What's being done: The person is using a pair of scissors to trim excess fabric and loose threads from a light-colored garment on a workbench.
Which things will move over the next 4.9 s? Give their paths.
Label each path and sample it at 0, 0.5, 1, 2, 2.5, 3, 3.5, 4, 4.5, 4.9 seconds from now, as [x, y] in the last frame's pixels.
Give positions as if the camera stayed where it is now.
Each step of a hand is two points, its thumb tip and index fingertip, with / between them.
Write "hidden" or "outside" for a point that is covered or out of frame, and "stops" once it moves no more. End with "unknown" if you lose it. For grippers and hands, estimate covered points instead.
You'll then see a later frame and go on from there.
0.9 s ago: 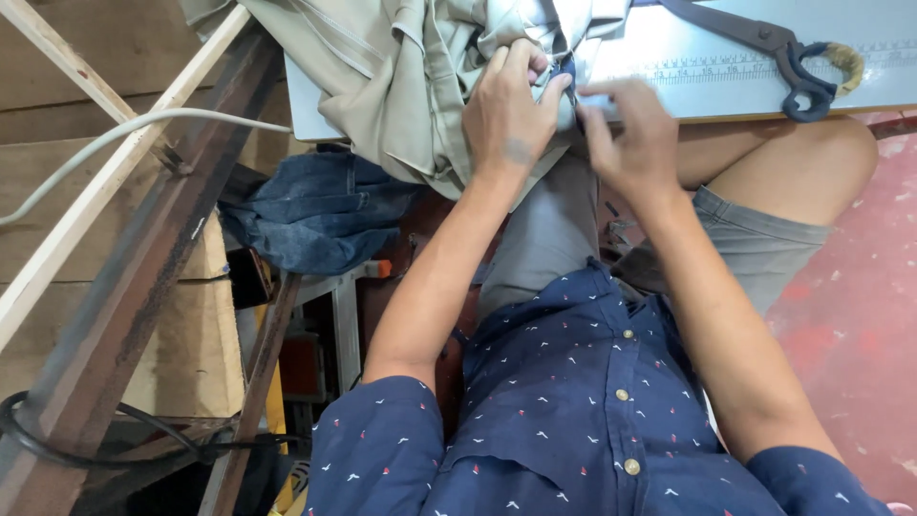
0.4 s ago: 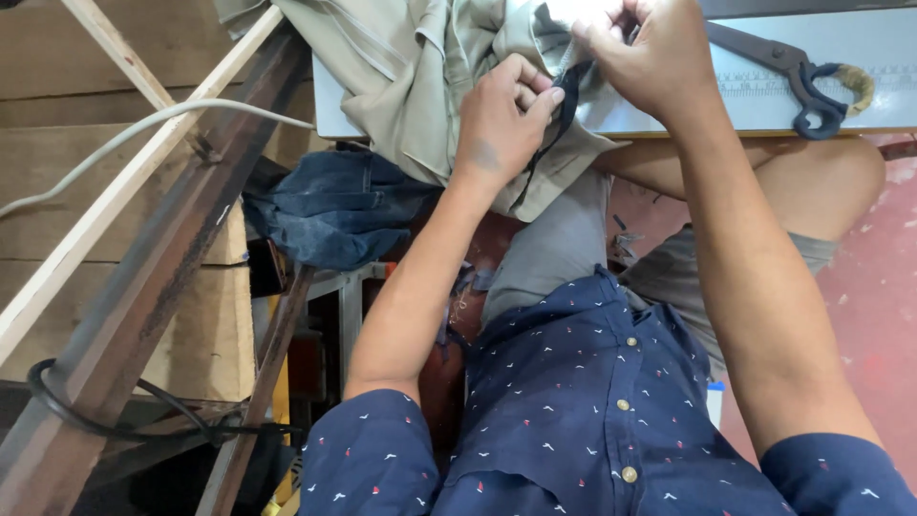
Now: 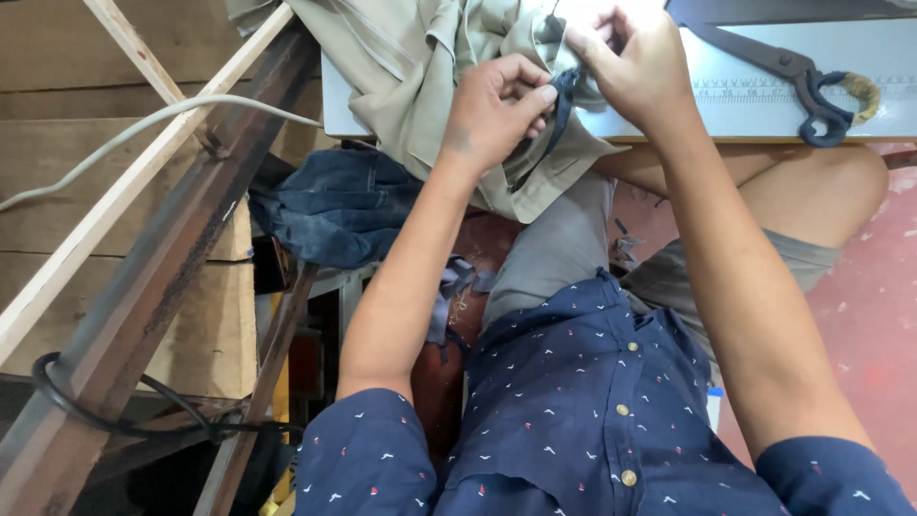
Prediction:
large dark tailor's scissors: [794, 67] [794, 67] [794, 67] [794, 67] [751, 66] [614, 124] [611, 130] [637, 134] [626, 82] [627, 77]
beige garment: [437, 79] [440, 87] [435, 91] [445, 94] [445, 95] [439, 100] stops
dark navy fabric strip: [563, 100] [553, 87] [551, 93] [557, 95] [558, 98] [545, 114] [542, 117] [550, 111] stops
left hand: [550, 85]/[549, 90] [565, 86]/[562, 84] [561, 93]/[560, 93] [569, 93]/[567, 95] [571, 98]/[569, 97] [568, 110]/[570, 105] [565, 113]/[566, 112] [561, 112]/[563, 99] [569, 105]/[570, 102] [567, 105]/[568, 100]
right hand: [576, 32]/[603, 37] [582, 59]/[579, 59] [655, 32]/[645, 66] [640, 35]/[666, 31] [717, 68]/[727, 69] [584, 106]/[593, 108] [580, 109]/[585, 112] [610, 116]/[621, 123] [585, 73]/[633, 74] [584, 59]/[610, 58]

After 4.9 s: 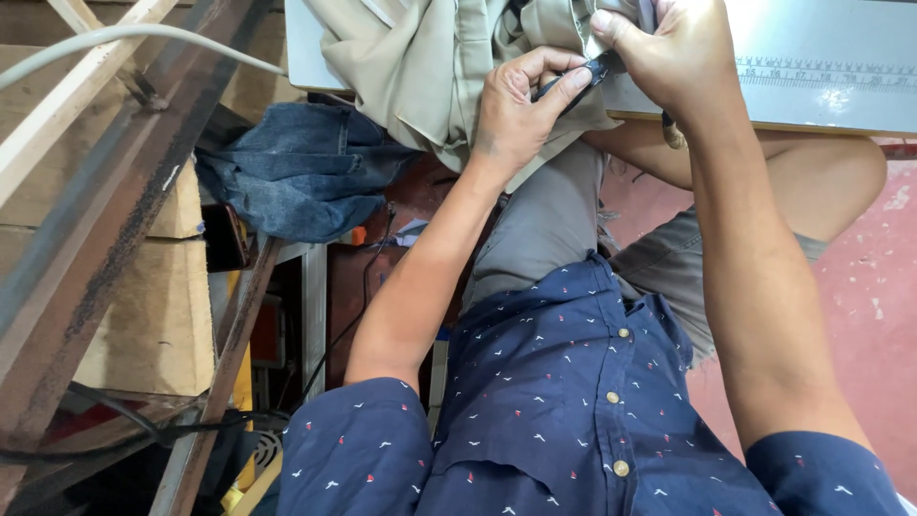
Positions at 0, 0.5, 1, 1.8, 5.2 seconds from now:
large dark tailor's scissors: [653, 46] [663, 73] [653, 96] [642, 106] outside
beige garment: [437, 63] [436, 64] [439, 64] [437, 67] [524, 13]
left hand: [586, 74]/[587, 68] [588, 75]/[588, 66] [586, 79]/[583, 81] [582, 88]/[581, 84] [663, 36]/[639, 34]
right hand: [604, 19]/[637, 22] [644, 45]/[650, 73] [607, 85]/[623, 79] [597, 85]/[612, 91] [824, 261]/[814, 276]

